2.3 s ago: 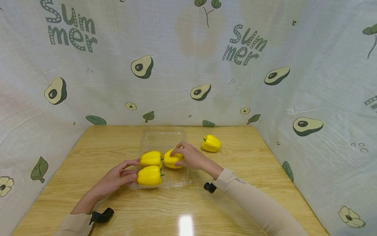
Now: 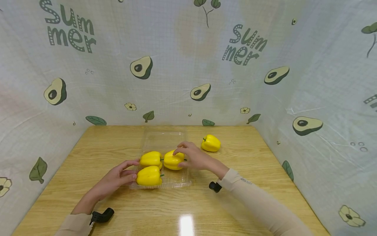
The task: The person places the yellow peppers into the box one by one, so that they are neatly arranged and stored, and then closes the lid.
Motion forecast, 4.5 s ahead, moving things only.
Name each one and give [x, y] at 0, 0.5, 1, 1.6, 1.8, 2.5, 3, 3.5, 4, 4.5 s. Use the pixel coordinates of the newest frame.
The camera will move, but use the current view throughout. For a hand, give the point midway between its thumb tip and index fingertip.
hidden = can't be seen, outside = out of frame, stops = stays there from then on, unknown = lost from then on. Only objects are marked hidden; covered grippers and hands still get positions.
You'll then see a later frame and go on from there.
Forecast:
yellow bell pepper: [211, 144] [211, 144] [211, 144] [211, 143] [212, 143] [213, 145] [216, 147] [219, 149] [221, 152] [222, 152]
right hand: [176, 162] [196, 153] [211, 149] [213, 149] [213, 149] [214, 149] [218, 147] [220, 150] [221, 152] [223, 152]

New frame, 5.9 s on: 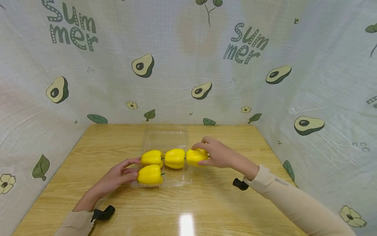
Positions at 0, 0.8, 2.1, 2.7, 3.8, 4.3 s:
yellow bell pepper: [197, 157] [181, 165] [174, 172] stops
right hand: [196, 159] [178, 168] [171, 175] stops

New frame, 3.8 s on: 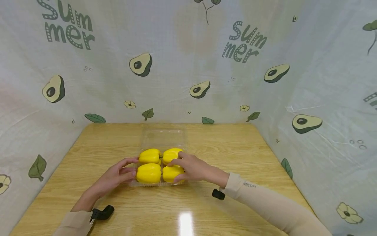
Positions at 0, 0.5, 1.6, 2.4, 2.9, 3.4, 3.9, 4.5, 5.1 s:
right hand: [171, 177] [171, 176] [172, 176] [177, 161] [185, 145] [186, 137] [185, 135] stops

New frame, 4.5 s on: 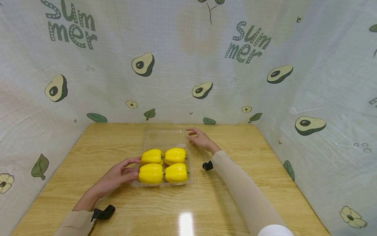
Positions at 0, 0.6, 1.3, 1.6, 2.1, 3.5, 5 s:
right hand: [188, 134] [187, 133] [188, 130] [190, 128] [191, 125] [195, 142] [197, 163]

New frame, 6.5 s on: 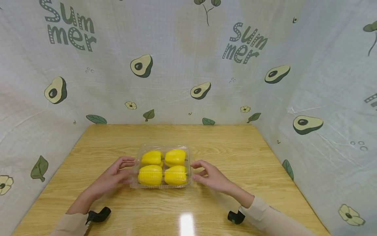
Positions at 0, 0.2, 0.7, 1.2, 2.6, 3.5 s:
left hand: [131, 167] [131, 167] [133, 172] [132, 175] stops

